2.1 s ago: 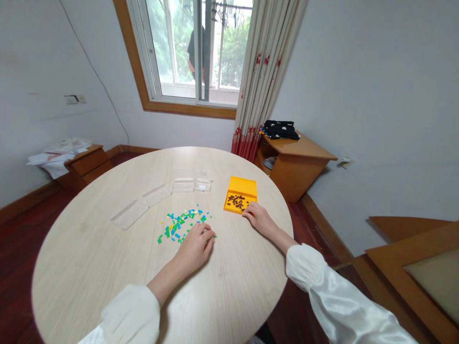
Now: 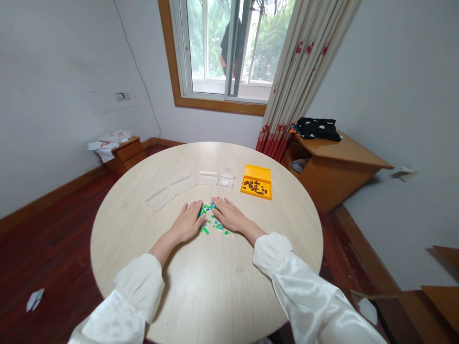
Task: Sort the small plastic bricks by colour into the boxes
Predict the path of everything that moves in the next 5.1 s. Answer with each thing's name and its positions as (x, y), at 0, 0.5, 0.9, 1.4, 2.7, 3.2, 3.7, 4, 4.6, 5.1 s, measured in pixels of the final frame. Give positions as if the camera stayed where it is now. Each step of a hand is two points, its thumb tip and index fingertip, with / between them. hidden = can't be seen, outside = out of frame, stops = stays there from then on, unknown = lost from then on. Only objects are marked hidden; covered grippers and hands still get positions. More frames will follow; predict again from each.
tiny blue brick: hidden hidden hidden hidden hidden hidden (212, 202) (220, 191) (230, 178) (228, 178)
left hand: (204, 215)/(203, 203) (200, 221)/(197, 207) (196, 203)/(196, 196) (194, 194)/(197, 193) (195, 196)/(197, 195) stops
right hand: (212, 212)/(210, 200) (223, 216)/(220, 202) (222, 205)/(214, 204) (215, 206)/(208, 206) (213, 203)/(209, 204) (213, 203)/(209, 204) (213, 202)/(210, 203) (221, 192)/(218, 191) (230, 179)/(229, 178) (230, 178)/(229, 175)

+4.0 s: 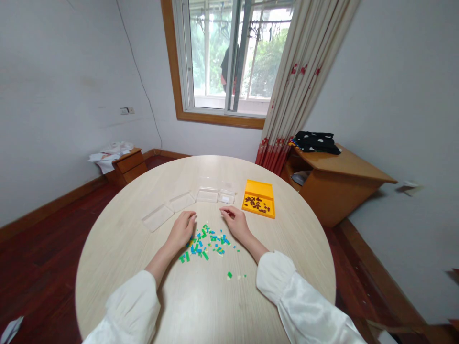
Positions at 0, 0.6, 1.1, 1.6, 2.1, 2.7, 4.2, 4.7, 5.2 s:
tiny blue brick: (221, 211) (231, 196) stops
tiny blue brick: hidden hidden hidden hidden (191, 232) (190, 232) hidden (226, 201) (230, 201)
left hand: (194, 217)/(197, 215) (192, 217)/(196, 217) (192, 217)/(196, 217) (193, 227)/(194, 229) (188, 234)/(194, 236) (189, 235)/(191, 238) (201, 222)/(194, 223) stops
right hand: (222, 212)/(219, 211) (231, 197)/(231, 195) (232, 197)/(230, 193) (216, 219)/(211, 220) (215, 220)/(210, 221) (215, 220)/(210, 222) (216, 211)/(219, 220) (225, 202)/(226, 201) (230, 201)/(231, 200)

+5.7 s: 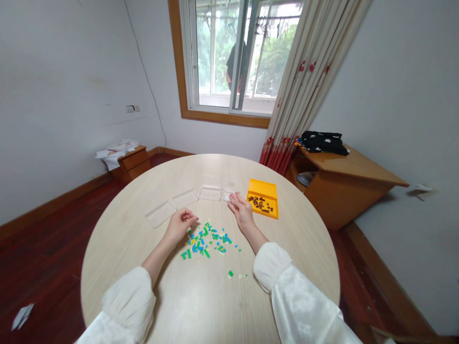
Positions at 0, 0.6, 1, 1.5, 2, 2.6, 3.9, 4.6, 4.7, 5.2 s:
tiny blue brick: hidden hidden (202, 233) (202, 233) (202, 232) (203, 221) (232, 197) (232, 198) (233, 208) (232, 206)
left hand: (199, 218)/(192, 219) (200, 231)/(202, 231) (202, 234)/(203, 235) (201, 233)/(203, 236) (204, 232)/(203, 234) (204, 223)/(201, 227) (200, 219)/(198, 222) (198, 218)/(197, 222) (197, 218)/(196, 222) (193, 218)/(193, 221)
right hand: (233, 199)/(234, 192) (233, 199)/(233, 193) (232, 200)/(233, 193) (232, 200)/(233, 194) (231, 200)/(231, 194) (204, 226)/(200, 221) (232, 199)/(234, 192) (233, 200)/(235, 191) (236, 200)/(236, 193) (234, 208)/(229, 210)

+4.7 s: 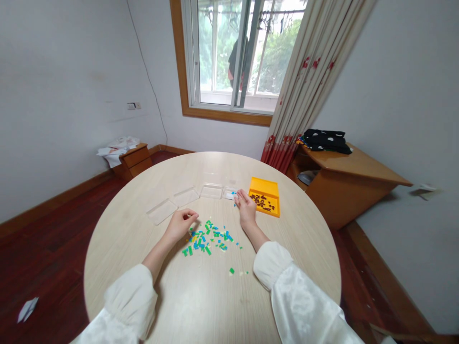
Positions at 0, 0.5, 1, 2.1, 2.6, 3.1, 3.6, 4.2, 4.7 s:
tiny blue brick: hidden hidden hidden (195, 234) (195, 228) (196, 226) (196, 223) (201, 220) (214, 211)
left hand: (199, 215)/(198, 219) (195, 215)/(195, 219) (196, 216)/(195, 220) (194, 235)/(194, 236) (196, 228)/(197, 229) (195, 228)/(199, 227) (196, 223)/(198, 226) (205, 220)/(203, 220) (203, 216)/(202, 218)
right hand: (238, 198)/(238, 191) (235, 206)/(231, 208) (233, 200)/(229, 199) (236, 199)/(233, 191) (235, 199)/(233, 192) (236, 199)/(232, 191) (236, 198)/(232, 191) (206, 222)/(202, 216) (214, 213)/(210, 213)

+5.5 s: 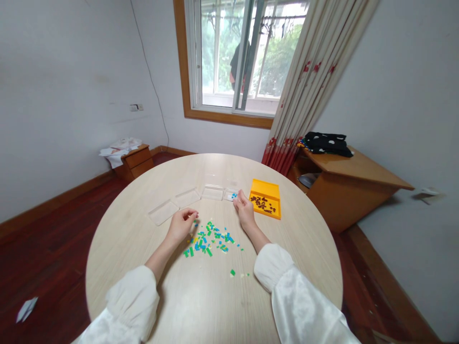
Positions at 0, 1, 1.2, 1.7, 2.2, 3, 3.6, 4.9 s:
tiny blue brick: hidden (196, 225) (196, 225) (206, 219) (216, 210) hidden hidden hidden
tiny blue brick: hidden hidden hidden hidden hidden hidden (217, 229) (233, 206)
left hand: (198, 214)/(198, 216) (195, 225)/(196, 225) (195, 224)/(197, 227) (206, 218)/(205, 222) (206, 217)/(207, 220) (204, 226)/(205, 229) stops

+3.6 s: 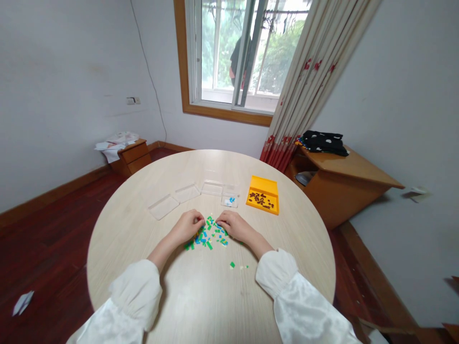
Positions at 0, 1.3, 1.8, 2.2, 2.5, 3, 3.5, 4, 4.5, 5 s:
tiny blue brick: (217, 224) (233, 201) (235, 200) hidden hidden hidden hidden hidden hidden hidden
tiny blue brick: hidden hidden hidden hidden hidden hidden (203, 227) (200, 215) stops
right hand: (218, 223)/(214, 226) (235, 202)/(234, 203) (239, 198)/(241, 201) (241, 197)/(238, 195) (244, 204)/(245, 199) (240, 201)/(242, 196) (241, 195)/(242, 199) (241, 196)/(240, 198) (241, 196)/(242, 200) (239, 198)/(238, 197)

